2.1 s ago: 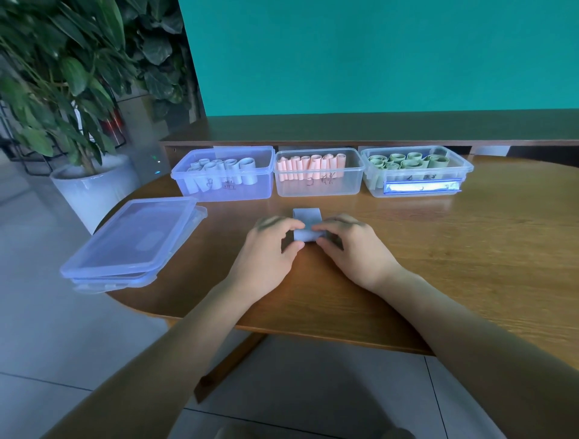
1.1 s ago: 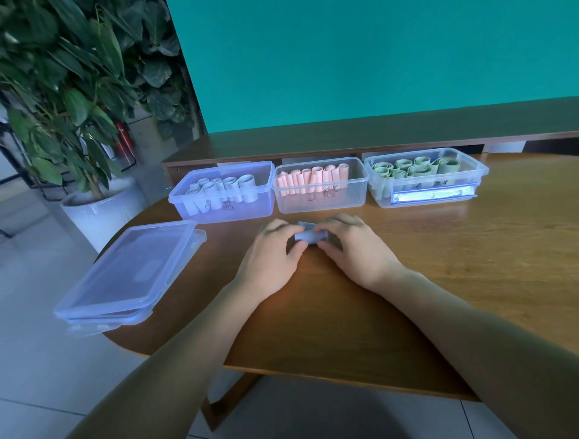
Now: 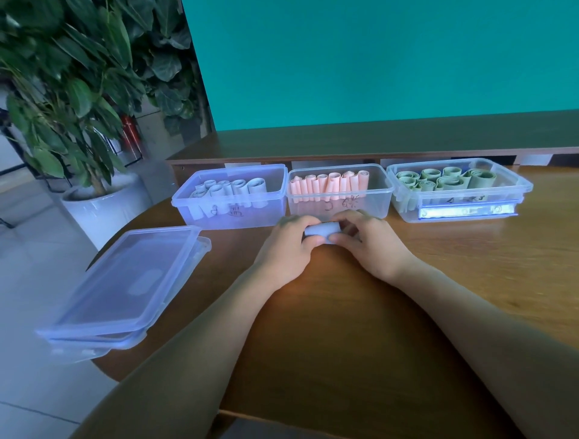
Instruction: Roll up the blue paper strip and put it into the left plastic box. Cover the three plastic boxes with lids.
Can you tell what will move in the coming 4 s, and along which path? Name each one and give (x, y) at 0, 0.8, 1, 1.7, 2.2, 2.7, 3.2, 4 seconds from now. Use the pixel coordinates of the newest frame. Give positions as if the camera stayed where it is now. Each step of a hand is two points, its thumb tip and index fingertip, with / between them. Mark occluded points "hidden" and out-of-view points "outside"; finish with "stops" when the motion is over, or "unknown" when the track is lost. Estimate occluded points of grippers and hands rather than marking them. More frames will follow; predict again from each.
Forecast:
blue paper strip: (322, 230) (263, 174) (261, 161) (275, 186) (273, 187) (271, 185) (269, 181) (269, 181)
purple translucent lid: (125, 281) (125, 281) (125, 281) (125, 281) (125, 281) (125, 281) (125, 281) (134, 272)
left hand: (320, 233)/(320, 221) (257, 178)/(258, 168) (232, 165)/(233, 152) (229, 175)/(235, 176) (226, 175)/(231, 172) (223, 174)/(229, 171) (165, 216)/(175, 210) (120, 320)/(127, 324)
right hand: (332, 236)/(329, 220) (272, 170)/(275, 170) (263, 155)/(271, 156) (269, 176)/(276, 176) (264, 182)/(271, 169) (269, 173)/(272, 166) (203, 210)/(217, 217) (151, 308)/(160, 296)

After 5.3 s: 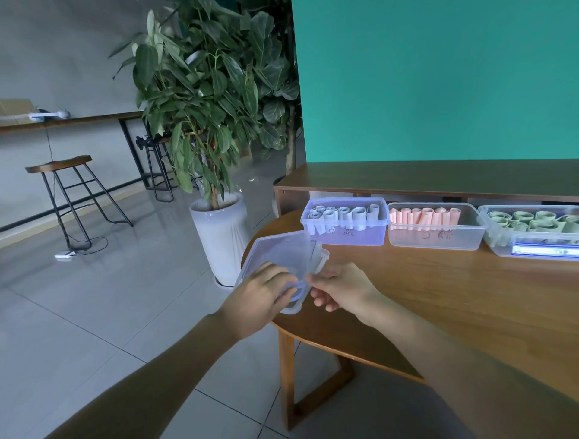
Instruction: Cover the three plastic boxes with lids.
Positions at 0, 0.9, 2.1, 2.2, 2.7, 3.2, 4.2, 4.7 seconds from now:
purple plastic box with blue rolls: (346, 223) (346, 223) (346, 223) (346, 223) (346, 223) (346, 223) (333, 220) (334, 222)
purple translucent lid: (279, 260) (288, 254) (335, 203) (341, 197) (347, 209) (346, 212) (334, 213) (332, 213)
left hand: (293, 287)/(294, 284) (293, 271)/(294, 265) (292, 189)/(295, 180) (300, 186)/(301, 176) (312, 196)/(312, 194) (311, 200)/(312, 199) (301, 203)/(302, 199) (317, 197)/(305, 189)
right hand: (307, 275)/(309, 286) (322, 243)/(324, 274) (385, 186)/(389, 184) (386, 186)/(391, 184) (388, 197)/(392, 207) (388, 201)/(395, 210) (371, 201)/(376, 209) (341, 197)/(355, 194)

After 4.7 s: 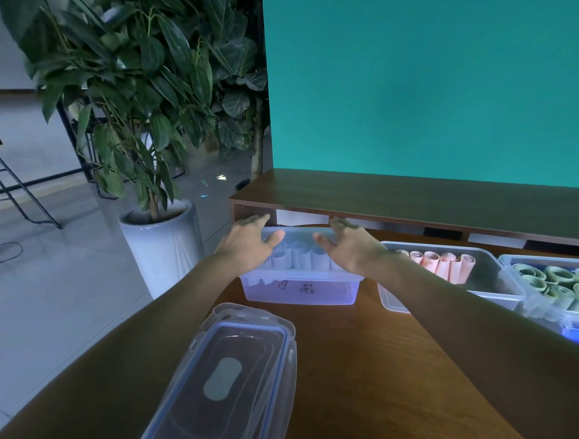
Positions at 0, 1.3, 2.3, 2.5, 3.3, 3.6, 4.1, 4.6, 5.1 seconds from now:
clear blue-rimmed lid with flaps: (226, 378) (237, 369) (232, 348) (256, 315) (418, 277) (477, 294) (506, 295) (460, 264) (431, 257)
left hand: (280, 229)/(265, 214) outside/(240, 420) outside (166, 377)/(166, 390) (344, 244)/(351, 253) (448, 278)/(432, 255) (489, 295)/(447, 258) (426, 263)/(415, 244) (394, 249)/(387, 241)
right hand: (315, 233)/(333, 224) (297, 373)/(285, 364) (309, 422)/(287, 393) (328, 386)/(313, 348) outside/(571, 304) outside outside (578, 269)/outside (517, 257)/(535, 260)

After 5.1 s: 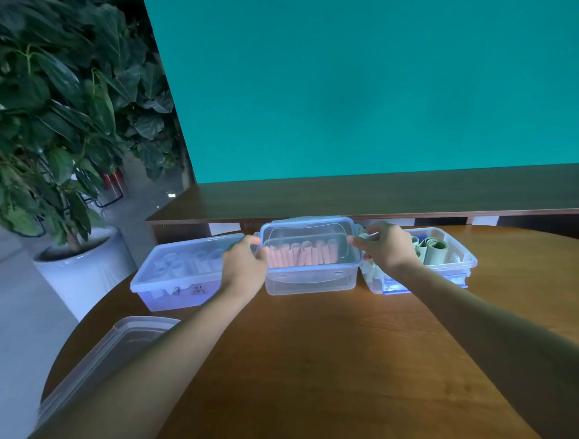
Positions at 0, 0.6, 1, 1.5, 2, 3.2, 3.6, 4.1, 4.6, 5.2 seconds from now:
clear box with pink rolls: (310, 267) (312, 266) (314, 269) (310, 281) (301, 305) (271, 387) stops
clear blue-rimmed lid with flaps: (309, 245) (311, 248) (314, 253) (310, 262) (299, 284) (271, 355) stops
left hand: (261, 245)/(259, 239) (260, 256)/(263, 241) (264, 263)/(267, 258) (262, 267)/(264, 268) (246, 294)/(249, 297) (191, 378)/(183, 361) (190, 371)/(183, 352) (197, 369)/(187, 349) (215, 346)/(205, 317) (214, 349)/(203, 331)
right hand: (350, 236)/(365, 236) (350, 239)/(371, 251) (354, 241)/(372, 254) (354, 248)/(375, 259) (345, 261)/(359, 268) (316, 311)/(324, 302) (315, 304)/(318, 299) (316, 302)/(316, 304) (311, 304)/(313, 312) (308, 301)/(305, 306)

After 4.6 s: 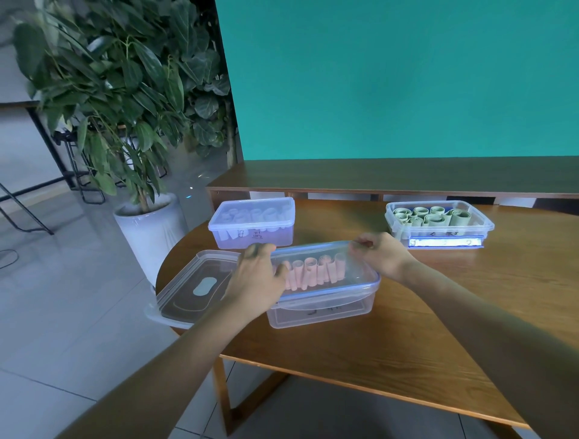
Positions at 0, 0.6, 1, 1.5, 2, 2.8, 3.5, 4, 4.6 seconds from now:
left hand: (283, 259)/(274, 243) (282, 262)/(271, 252) (284, 261)/(274, 253) (268, 261)/(266, 254) (254, 262)/(261, 252) (284, 262)/(282, 249) (323, 285)/(300, 250) (326, 276)/(296, 248) (280, 277)/(268, 293)
right hand: (351, 242)/(352, 251) (350, 240)/(346, 246) (352, 242)/(350, 248) (352, 240)/(344, 243) (354, 244)/(360, 262) (352, 247)/(357, 262) (325, 318)/(319, 279) (323, 301)/(323, 272) (346, 265)/(358, 272)

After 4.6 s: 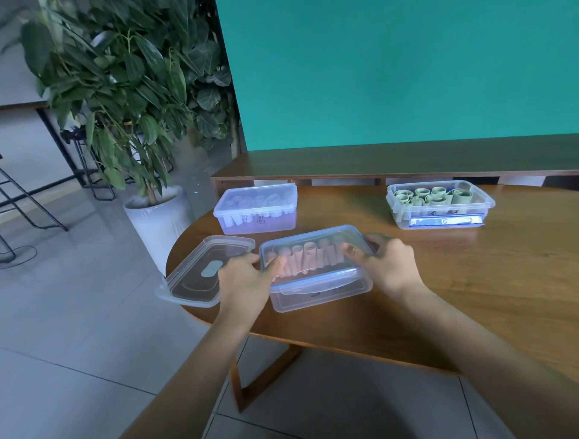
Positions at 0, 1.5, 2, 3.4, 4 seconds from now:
clear box with pink rolls: (318, 275) (331, 209) stops
blue-latched box with green rolls: (439, 205) (442, 201) (438, 208) (430, 299) (438, 321)
clear blue-rimmed lid with flaps: (318, 256) (331, 196) stops
clear lid with oval sticker: (211, 269) (211, 269) (211, 269) (228, 289) (362, 185)
left hand: (281, 255)/(270, 271) (349, 222)/(330, 203) (304, 241)/(296, 227) (251, 338)/(256, 315) (331, 291)/(322, 267)
right hand: (345, 243)/(358, 250) (403, 209)/(408, 201) (409, 218)/(409, 220) (369, 318)/(373, 300) (441, 271)/(479, 209)

